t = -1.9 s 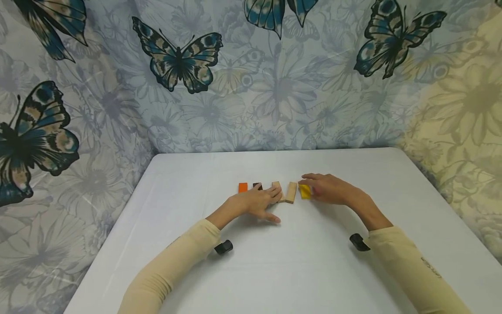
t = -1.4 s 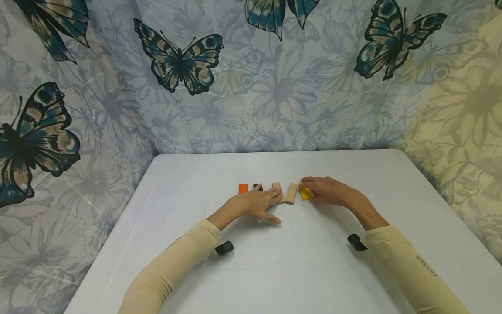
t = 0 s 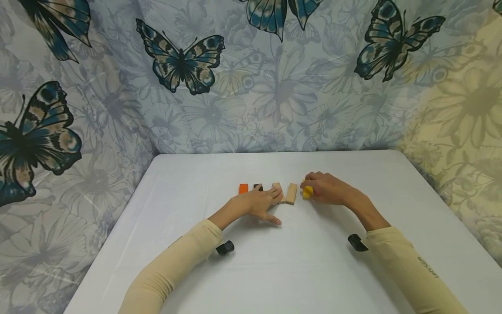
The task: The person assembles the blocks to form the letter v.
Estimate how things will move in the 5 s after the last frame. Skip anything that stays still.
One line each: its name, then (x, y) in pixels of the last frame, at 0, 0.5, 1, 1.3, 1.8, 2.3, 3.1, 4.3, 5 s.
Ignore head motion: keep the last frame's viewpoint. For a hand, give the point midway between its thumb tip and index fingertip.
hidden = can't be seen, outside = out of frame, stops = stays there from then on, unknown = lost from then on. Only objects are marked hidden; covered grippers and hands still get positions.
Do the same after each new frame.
yellow block: (307, 191) (306, 186) (302, 180) (300, 175) (298, 174) (296, 176) stops
right hand: (314, 194) (313, 189) (308, 183) (306, 178) (302, 176) (303, 177) (303, 181) (303, 181) (310, 180)

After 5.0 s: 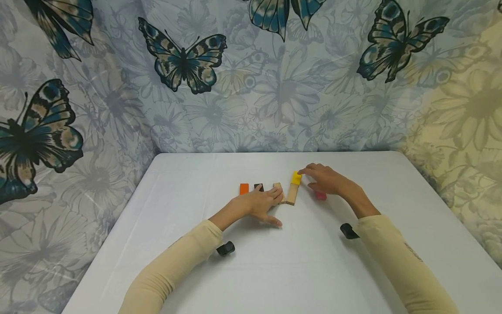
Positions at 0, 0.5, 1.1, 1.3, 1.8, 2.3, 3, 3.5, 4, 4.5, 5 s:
pink block: (320, 194) (320, 194) (320, 193) (320, 194) (319, 193) (319, 192) (319, 184) (311, 169) (305, 160) (302, 161) (300, 165)
right hand: (311, 181) (322, 188) (324, 196) (324, 198) (325, 198) (325, 198) (324, 188) (315, 172) (310, 164) (306, 164) (303, 167)

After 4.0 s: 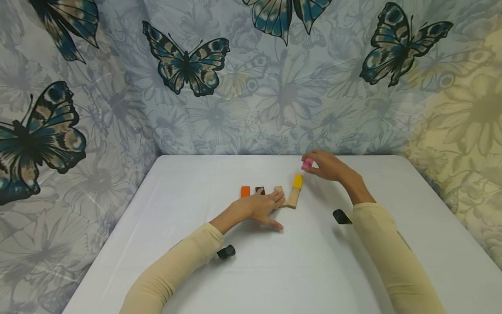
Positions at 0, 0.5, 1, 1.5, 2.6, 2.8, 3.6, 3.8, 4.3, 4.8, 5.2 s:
right hand: (311, 168) (308, 167) (305, 170) (311, 171) (310, 173) (309, 174) (312, 172) (314, 175) (313, 178) stops

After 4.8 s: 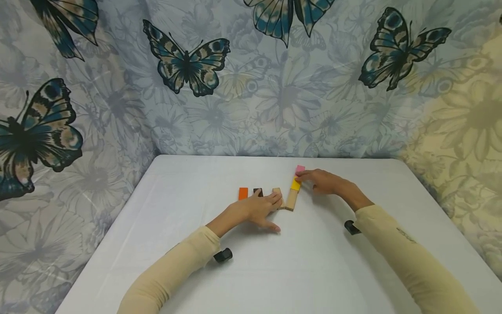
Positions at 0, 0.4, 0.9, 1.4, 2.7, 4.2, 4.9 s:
dark brown block: (258, 192) (258, 192) (258, 192) (259, 198) (259, 198) (272, 179) (273, 180)
left hand: (289, 216) (289, 214) (279, 197) (267, 198) (270, 202) (283, 182) (283, 180)

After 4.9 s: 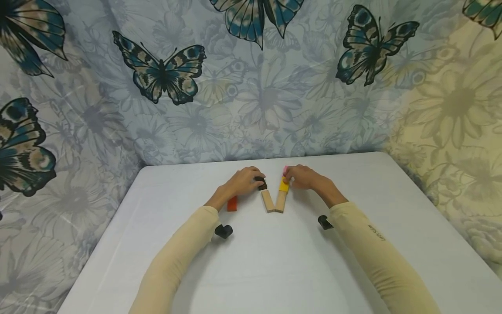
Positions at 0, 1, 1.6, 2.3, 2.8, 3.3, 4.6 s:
left hand: (271, 182) (271, 187) (271, 187) (272, 188) (273, 189) (275, 191) (277, 192)

